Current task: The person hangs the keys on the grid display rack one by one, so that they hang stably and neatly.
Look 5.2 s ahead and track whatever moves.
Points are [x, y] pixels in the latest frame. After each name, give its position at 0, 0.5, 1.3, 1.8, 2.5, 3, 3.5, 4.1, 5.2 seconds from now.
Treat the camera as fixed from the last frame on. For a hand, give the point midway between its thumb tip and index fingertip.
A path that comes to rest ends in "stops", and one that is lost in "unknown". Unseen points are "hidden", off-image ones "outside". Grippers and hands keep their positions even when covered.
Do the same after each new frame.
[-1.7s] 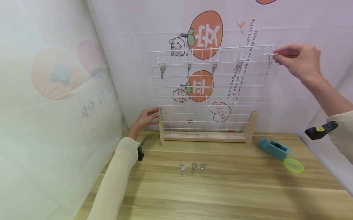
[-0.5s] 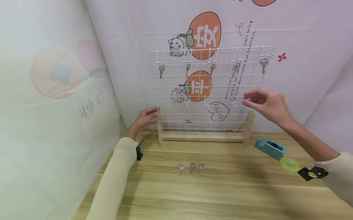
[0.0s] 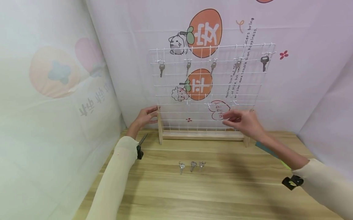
silver key with ring: [181, 167] [181, 167] [181, 167] [181, 167] [181, 167] [180, 163] [183, 146] [188, 120] [187, 108]
right hand: [227, 121] [210, 137] [188, 158] [185, 163] [183, 161] [183, 158] [187, 141] [191, 116] [193, 103]

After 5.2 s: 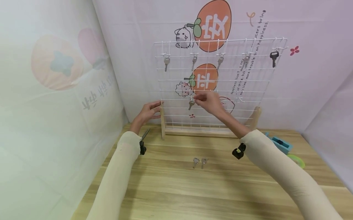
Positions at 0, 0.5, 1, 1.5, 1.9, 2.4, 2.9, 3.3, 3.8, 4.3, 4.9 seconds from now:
right hand: [198, 100] [201, 109] [203, 131] [203, 152] [202, 160] [200, 161] [200, 164] [198, 164] [194, 165] [196, 164] [196, 158]

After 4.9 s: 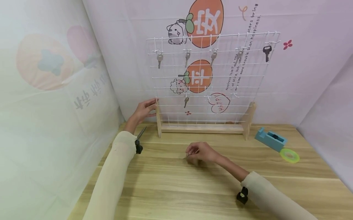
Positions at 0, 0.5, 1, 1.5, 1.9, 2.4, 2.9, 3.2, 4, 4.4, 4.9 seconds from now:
silver key with ring: [186, 156] [188, 150] [191, 140] [202, 126] [209, 109] [208, 106] stops
right hand: [191, 155] [192, 146] [196, 136] [207, 120] [215, 104] [214, 99] [215, 100] [215, 107] [209, 142] [207, 152] [207, 156]

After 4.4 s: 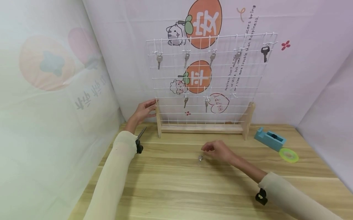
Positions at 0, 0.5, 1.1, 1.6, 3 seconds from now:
silver key with ring: [200, 159] [201, 159] [208, 156] [222, 138] [237, 104]
right hand: [207, 152] [207, 156] [213, 149] [226, 133] [243, 98]

